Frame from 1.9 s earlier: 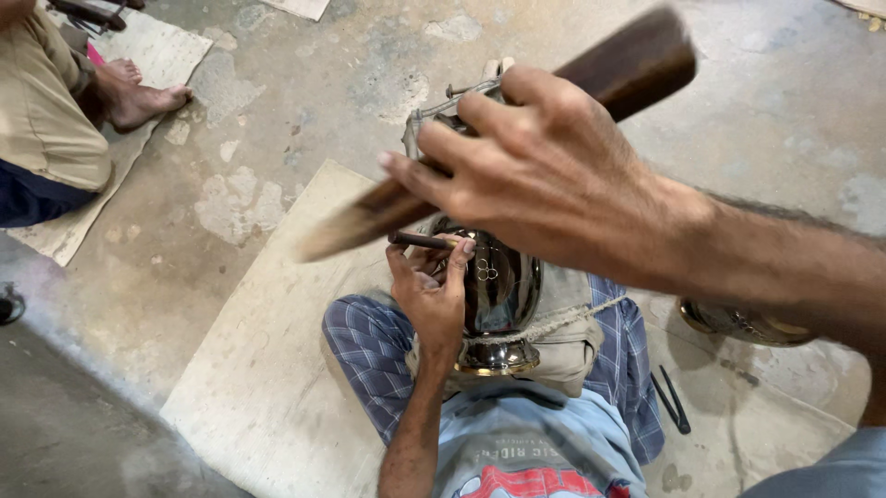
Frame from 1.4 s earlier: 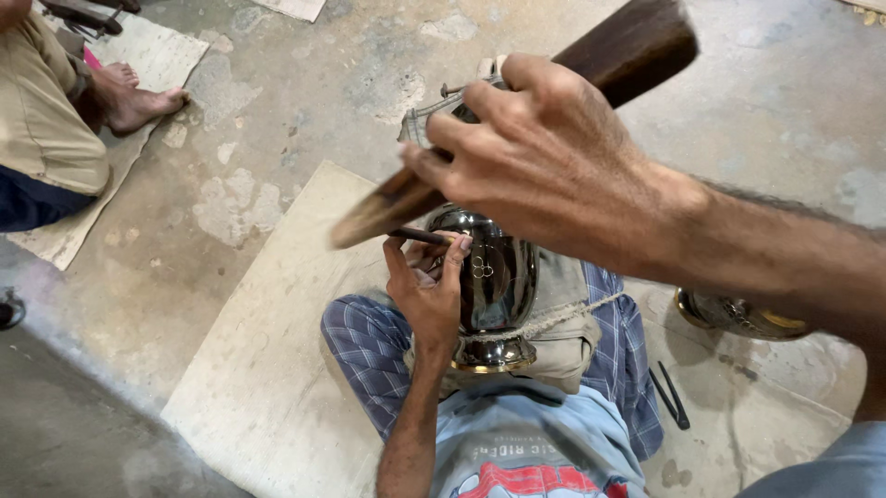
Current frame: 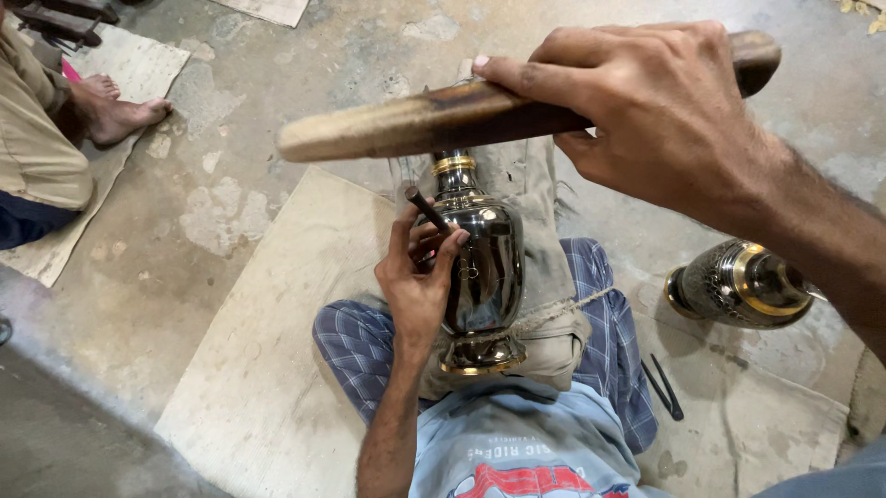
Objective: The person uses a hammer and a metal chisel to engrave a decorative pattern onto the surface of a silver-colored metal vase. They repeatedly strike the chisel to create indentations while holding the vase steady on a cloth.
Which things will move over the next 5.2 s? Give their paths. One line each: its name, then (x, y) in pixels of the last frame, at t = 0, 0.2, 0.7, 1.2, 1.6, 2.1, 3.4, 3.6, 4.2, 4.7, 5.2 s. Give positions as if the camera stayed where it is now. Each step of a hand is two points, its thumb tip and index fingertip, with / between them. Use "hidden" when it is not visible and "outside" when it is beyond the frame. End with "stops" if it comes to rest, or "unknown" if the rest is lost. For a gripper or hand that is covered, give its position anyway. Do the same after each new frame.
wooden mallet stick: (533, 104) (579, 115) (581, 124) (584, 146) (555, 122) (596, 143) (604, 224) (610, 210) (644, 197) (674, 233) (603, 227)
dark metal chisel: (431, 213) (436, 217) (442, 208) (456, 208) (469, 205) (488, 210) (494, 212) (494, 216) (503, 217) (513, 237) (450, 213)
left hand: (459, 234)/(430, 202) (463, 236)/(429, 203) (465, 236)/(438, 197) (469, 237)/(450, 195) (473, 242)/(460, 193) (481, 251)/(481, 198) (481, 255)/(489, 199) (483, 254)/(492, 199) (486, 258)/(499, 203) (490, 267)/(518, 218) (467, 239)/(444, 190)
right hand: (554, 115)/(496, 69) (581, 118)/(505, 113) (587, 119)/(527, 107) (597, 152)/(540, 125) (604, 158)/(580, 101) (626, 176)/(618, 117) (632, 255)/(602, 205) (635, 240)/(614, 193) (652, 224)/(661, 175) (659, 242)/(685, 202) (634, 258)/(611, 212)

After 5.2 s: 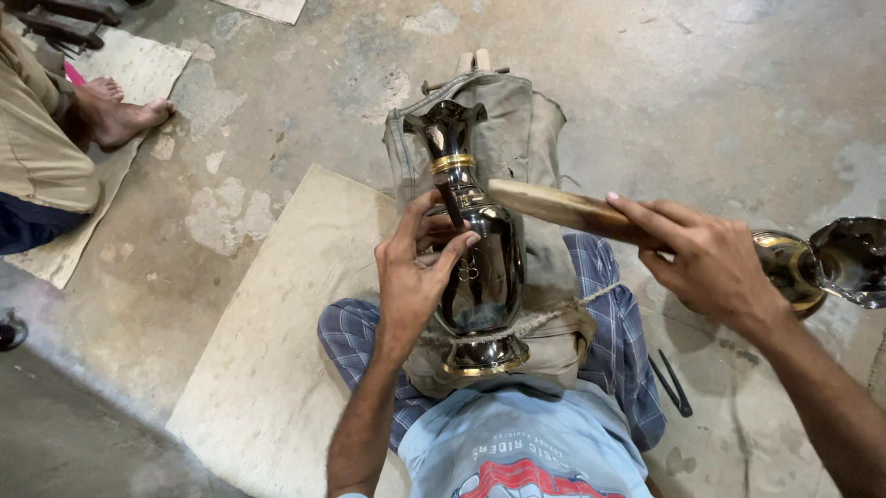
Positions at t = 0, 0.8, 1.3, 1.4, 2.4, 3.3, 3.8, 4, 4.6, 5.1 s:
wooden mallet stick: (609, 221) (584, 118) (557, 121) (543, 118) (539, 135) (621, 156) (630, 184) (631, 202) (693, 283) (656, 238)
dark metal chisel: (453, 210) (452, 210) (451, 212) (450, 211) (449, 225) (474, 213) (506, 216) (520, 215) (545, 254) (496, 216)
left hand: (470, 236)/(446, 186) (474, 235)/(446, 193) (474, 238)/(445, 197) (473, 236)/(444, 196) (474, 241)/(441, 207) (484, 246)/(465, 201) (498, 245)/(502, 195) (505, 254)/(516, 201) (508, 272)/(552, 242) (496, 249)/(501, 201)
right hand: (642, 252)/(617, 205) (617, 133)/(561, 84) (583, 132)/(525, 86) (585, 134)/(527, 84) (578, 148)/(518, 102) (625, 159)/(573, 134) (644, 200)/(629, 161) (648, 225)/(646, 175) (654, 271)/(671, 264) (648, 271)/(674, 218)

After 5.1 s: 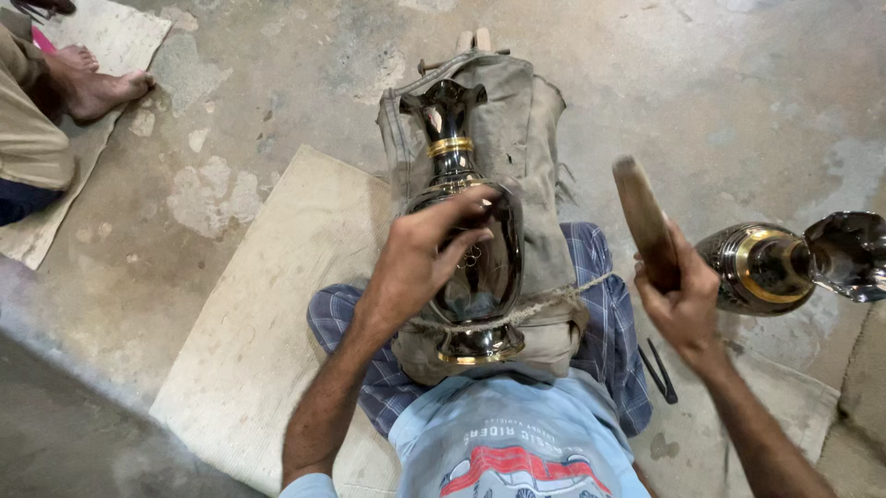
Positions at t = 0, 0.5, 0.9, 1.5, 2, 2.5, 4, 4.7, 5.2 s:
wooden mallet stick: (648, 228) (627, 206) (632, 113) (615, 118) (600, 121) (639, 151) (663, 226) (647, 192) (613, 189)
dark metal chisel: (491, 202) (488, 193) (484, 195) (479, 197) (463, 203) (460, 179) (510, 223) (491, 206) (445, 197)
left hand: (490, 236)/(496, 187) (487, 233)/(484, 176) (484, 235)/(477, 180) (481, 236)/(471, 185) (477, 236)/(457, 190) (467, 211)/(456, 164) (486, 242)/(521, 208) (475, 236)/(494, 188) (457, 223)/(456, 185)
right hand: (639, 261)/(667, 209) (646, 228)/(630, 187) (657, 181)/(670, 112) (661, 153)/(640, 100) (655, 155)/(631, 97) (656, 216)/(679, 161) (657, 234)/(686, 194) (659, 208)/(669, 159) (650, 220)/(642, 171)

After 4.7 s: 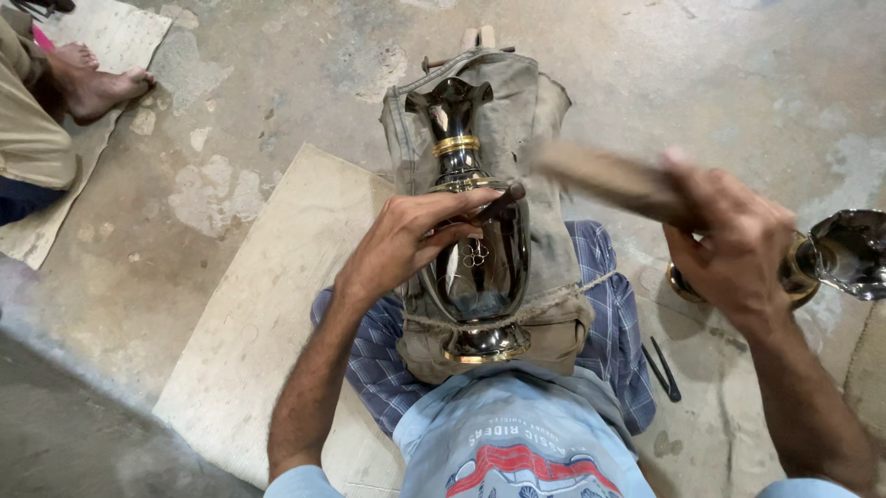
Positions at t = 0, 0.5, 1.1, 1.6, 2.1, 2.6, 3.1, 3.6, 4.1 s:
wooden mallet stick: (651, 191) (616, 187) (555, 225) (585, 230) (635, 216) (591, 210) (633, 173) (615, 123) (624, 122)
dark metal chisel: (494, 205) (448, 196) (361, 198) (366, 207) (446, 213) (499, 209) (503, 209) (482, 202) (442, 210)
left hand: (478, 235)/(498, 187) (460, 222)/(459, 184) (381, 196)/(348, 181) (366, 185)/(347, 180) (465, 242)/(442, 189) (483, 244)/(496, 190) (488, 245)/(500, 193) (479, 238)/(476, 189) (470, 236)/(431, 196)
right hand: (662, 207)/(673, 157) (652, 219)/(645, 169) (541, 266)/(522, 218) (574, 291)/(551, 232) (582, 271)/(590, 257) (623, 248)/(606, 196) (668, 196)/(663, 145) (660, 162)/(643, 97) (642, 138)/(562, 88)

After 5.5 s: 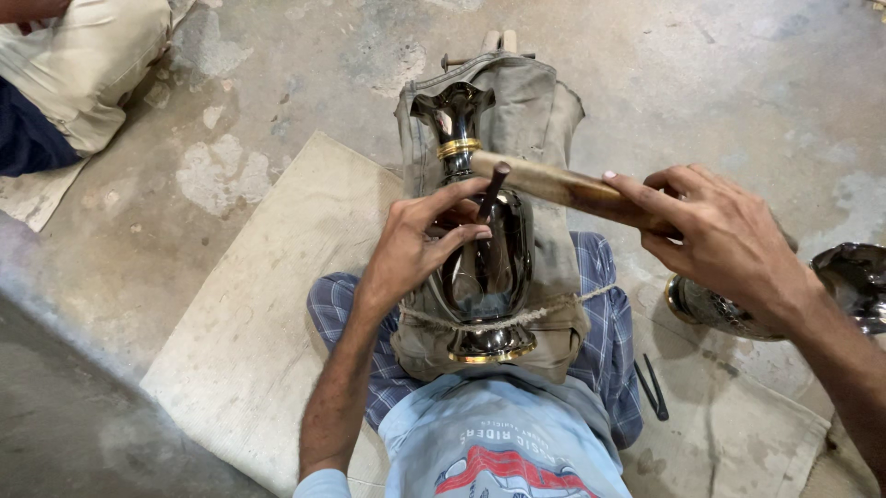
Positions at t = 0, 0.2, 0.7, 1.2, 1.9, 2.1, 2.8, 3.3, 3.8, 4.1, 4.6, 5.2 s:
wooden mallet stick: (630, 203) (643, 189) (643, 170) (632, 135) (590, 112) (501, 141) (465, 198) (586, 137) (493, 163) (497, 187) (516, 157) (631, 96)
dark metal chisel: (490, 195) (498, 201) (497, 201) (465, 197) (439, 220) (424, 228) (426, 256) (415, 243) (414, 257) (421, 264) (421, 232) (434, 212)
left hand: (484, 236)/(486, 179) (483, 237)/(495, 185) (485, 239)/(492, 183) (476, 231)/(463, 182) (466, 235)/(427, 204) (459, 239)/(429, 226) (455, 258)/(416, 233) (455, 241)/(420, 231) (453, 251)/(416, 247) (452, 256)/(407, 240) (457, 238)/(426, 223) (465, 229)/(433, 204)
right hand: (650, 236)/(615, 181) (660, 215)/(633, 168) (660, 190)/(638, 145) (652, 153)/(615, 110) (528, 139)/(453, 116) (481, 143)/(411, 114) (450, 214)/(372, 180) (546, 175)/(472, 121) (486, 184)/(390, 141) (471, 213)/(387, 175) (501, 171)/(420, 130) (572, 98)/(510, 95)

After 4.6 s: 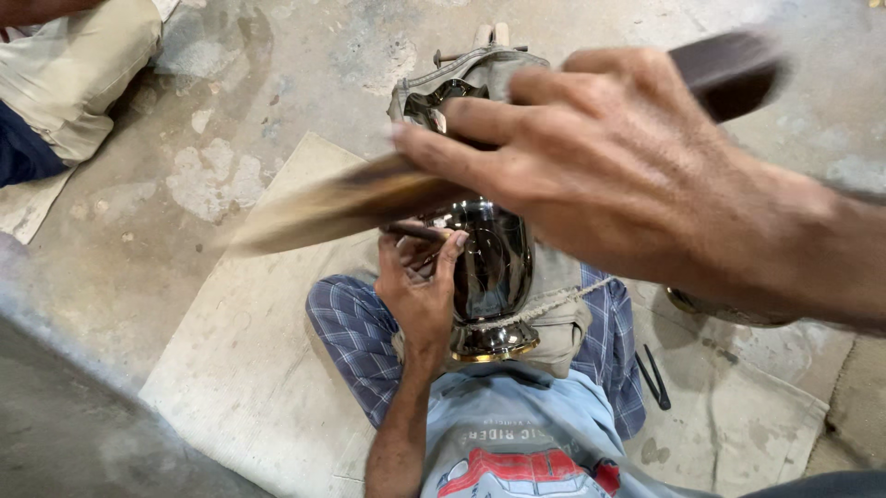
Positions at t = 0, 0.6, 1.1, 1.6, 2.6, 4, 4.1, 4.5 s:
wooden mallet stick: (512, 152) (625, 87) (632, 109) (647, 127) (654, 133) (585, 171) (621, 154) (615, 124)
dark metal chisel: (418, 231) (430, 210) (459, 193) (466, 194) (468, 203) (434, 248) (439, 244) (426, 244)
left hand: (455, 235)/(422, 222) (463, 227)/(429, 202) (471, 229)/(454, 185) (472, 232)/(459, 184) (473, 238)/(461, 191) (467, 252)/(435, 238) (463, 251)/(432, 232) (461, 247)/(433, 233)
right hand: (498, 167)/(415, 129) (567, 91)/(503, 90) (623, 112)/(571, 86) (652, 137)/(598, 99) (668, 140)/(610, 105) (565, 186)/(484, 151) (575, 169)/(511, 148) (575, 138)/(510, 119)

